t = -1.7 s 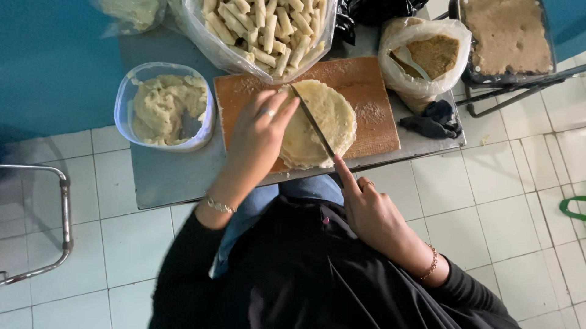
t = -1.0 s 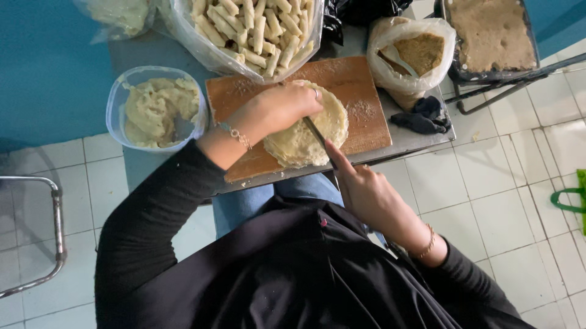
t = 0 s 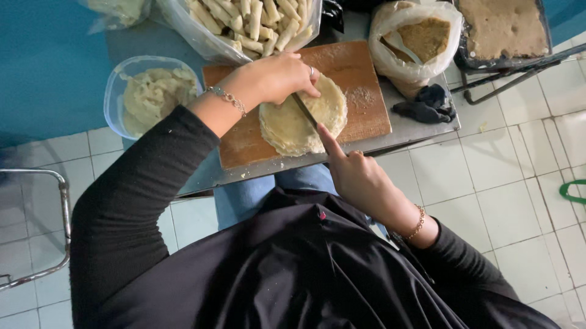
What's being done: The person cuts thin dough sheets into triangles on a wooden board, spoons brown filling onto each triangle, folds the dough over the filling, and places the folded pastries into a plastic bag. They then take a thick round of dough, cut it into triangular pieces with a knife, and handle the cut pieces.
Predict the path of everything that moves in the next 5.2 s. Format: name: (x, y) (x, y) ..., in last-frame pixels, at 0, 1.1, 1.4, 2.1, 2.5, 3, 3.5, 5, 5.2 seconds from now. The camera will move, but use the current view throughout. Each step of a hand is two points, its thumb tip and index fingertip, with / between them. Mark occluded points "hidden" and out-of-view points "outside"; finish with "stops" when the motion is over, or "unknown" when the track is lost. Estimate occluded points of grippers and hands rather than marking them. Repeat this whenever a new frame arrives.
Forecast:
black-handled kitchen knife: (311, 121) (317, 124) (323, 133) (328, 143) (330, 144) (382, 196) (328, 131) (323, 133) (315, 123)
left hand: (278, 104)/(317, 98) (286, 121)/(328, 102) (291, 128)/(331, 108) (288, 133)/(329, 110) (291, 131)/(332, 111) (294, 129)/(332, 98) (300, 138)/(288, 101) (296, 126)/(279, 89) (296, 126)/(281, 90)
right hand: (336, 164)/(330, 123) (334, 165)/(331, 123) (341, 176)/(337, 135) (346, 187)/(342, 149) (353, 197)/(347, 157) (422, 250)/(408, 198) (351, 172)/(344, 132) (341, 178)/(337, 134) (337, 170)/(334, 129)

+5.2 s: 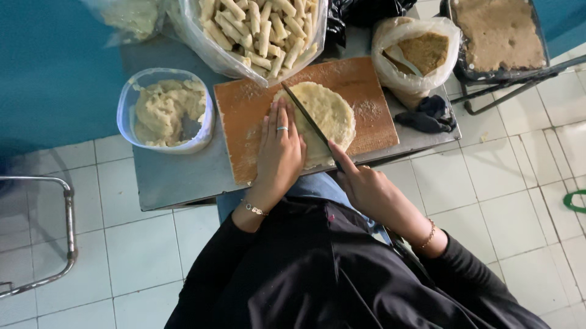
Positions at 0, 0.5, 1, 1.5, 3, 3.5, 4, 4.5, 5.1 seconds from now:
black-handled kitchen knife: (320, 135) (339, 155) (332, 156) (395, 137) (366, 79) (358, 87) stops
stack of thin dough sheets: (313, 124) (313, 124) (326, 115) (326, 115) (326, 115) (320, 113) (317, 123) (292, 148) (301, 123)
half-round stack of dough sheets: hidden hidden (295, 141) (262, 145) (260, 167) (218, 172) (191, 180) hidden hidden
left hand: (302, 138)/(288, 103) (290, 124)/(266, 106) (294, 131)/(273, 110) (263, 150)/(238, 118) (257, 169)/(251, 157) (212, 178)/(203, 166) (189, 181)/(178, 169) (288, 168)/(275, 136) (281, 136)/(272, 130)
right hand: (342, 181)/(340, 142) (362, 205)/(356, 166) (355, 201)/(346, 160) (415, 178)/(407, 145) (379, 112)/(372, 82) (326, 118)/(344, 84) (328, 127)/(324, 102) (299, 162)/(282, 126) (319, 115)/(327, 111)

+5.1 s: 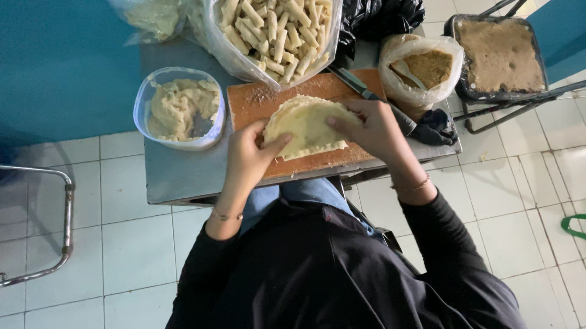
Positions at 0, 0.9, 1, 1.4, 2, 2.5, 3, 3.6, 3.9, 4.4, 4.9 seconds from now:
black-handled kitchen knife: (368, 94) (368, 94) (368, 94) (368, 94) (368, 94) (370, 92) (376, 162) (320, 150) (318, 150) (318, 151) (311, 140)
left hand: (289, 138)/(281, 133) (280, 141)/(272, 132) (280, 141)/(272, 132) (287, 151)/(269, 110) (296, 160)/(285, 115) (314, 163)/(302, 101) (309, 157)/(289, 103) (284, 159)/(285, 145) (280, 152)/(288, 139) (291, 143)/(318, 134) (288, 144)/(317, 137)
right hand: (327, 121)/(334, 117) (322, 133)/(331, 124) (322, 133)/(331, 123) (326, 148)/(325, 105) (331, 145)/(318, 119) (378, 116)/(378, 90) (391, 212)/(393, 173) (334, 206)/(335, 164) (333, 210)/(334, 166) (335, 207)/(332, 163) (328, 191)/(322, 149)

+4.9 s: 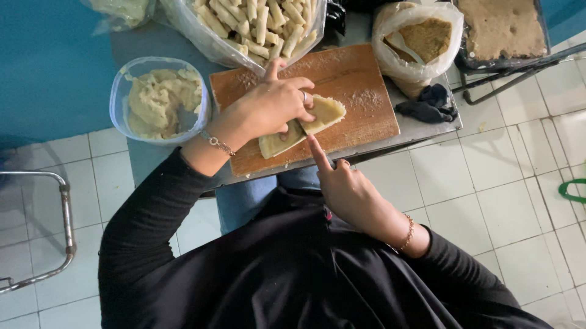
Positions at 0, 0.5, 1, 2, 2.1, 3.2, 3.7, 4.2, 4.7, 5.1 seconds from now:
black-handled kitchen knife: (304, 131) (310, 142) (305, 135) (318, 155) (317, 155) (318, 150) (370, 193) (351, 138) (325, 146) (311, 135)
left hand: (282, 132)/(312, 123) (281, 133)/(312, 122) (276, 125)/(307, 115) (284, 135)/(309, 102) (290, 130)/(282, 95) (289, 131)/(266, 116) (291, 133)/(267, 112) (280, 120)/(263, 104) (276, 123)/(270, 109) (275, 121)/(269, 114)
right hand: (327, 179)/(318, 136) (331, 192)/(329, 148) (325, 184)/(322, 142) (338, 206)/(336, 164) (339, 209)/(335, 165) (334, 198)/(331, 150) (417, 237)/(399, 193) (374, 186)/(366, 139) (347, 189)/(337, 143) (334, 181)/(324, 133)

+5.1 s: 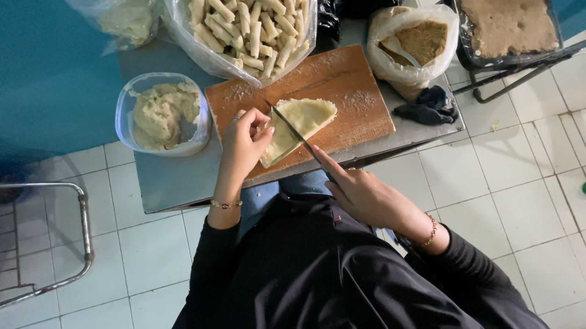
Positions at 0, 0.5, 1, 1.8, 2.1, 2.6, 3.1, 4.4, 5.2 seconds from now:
black-handled kitchen knife: (305, 143) (294, 132) (297, 137) (311, 156) (290, 131) (288, 128) (327, 165) hidden (325, 43)
stack of thin dough sheets: (295, 126) (296, 125) (294, 125) (295, 125) (295, 126) (296, 125) (303, 115) stops
triangular stack of dough sheets: hidden hidden hidden hidden hidden hidden (266, 140) (235, 142) (305, 174)
left hand: (272, 129)/(266, 123) (272, 129)/(266, 123) (271, 128)/(265, 123) (271, 128)/(265, 125) (272, 130)/(266, 126) (272, 130)/(266, 125) (257, 130)/(252, 124) (218, 135)/(219, 125) (305, 188)/(308, 177)
right hand: (330, 188)/(318, 140) (316, 177)/(309, 134) (321, 183)/(315, 139) (330, 195)/(322, 150) (314, 176)/(307, 132) (311, 173)/(304, 128) (372, 213)/(357, 168) (324, 47)/(311, 40) (311, 189)/(294, 155)

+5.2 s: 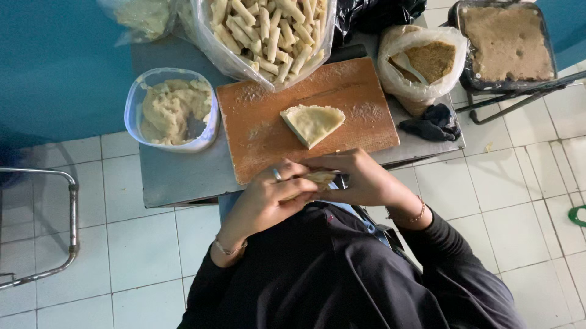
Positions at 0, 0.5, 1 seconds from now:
triangular stack of dough sheets: (311, 182) (228, 193) (209, 173)
left hand: (310, 195)/(315, 185) (238, 195)/(228, 178) (200, 177)/(189, 165)
right hand: (315, 197)/(301, 162) (239, 198)/(203, 174) (248, 162)/(235, 127)

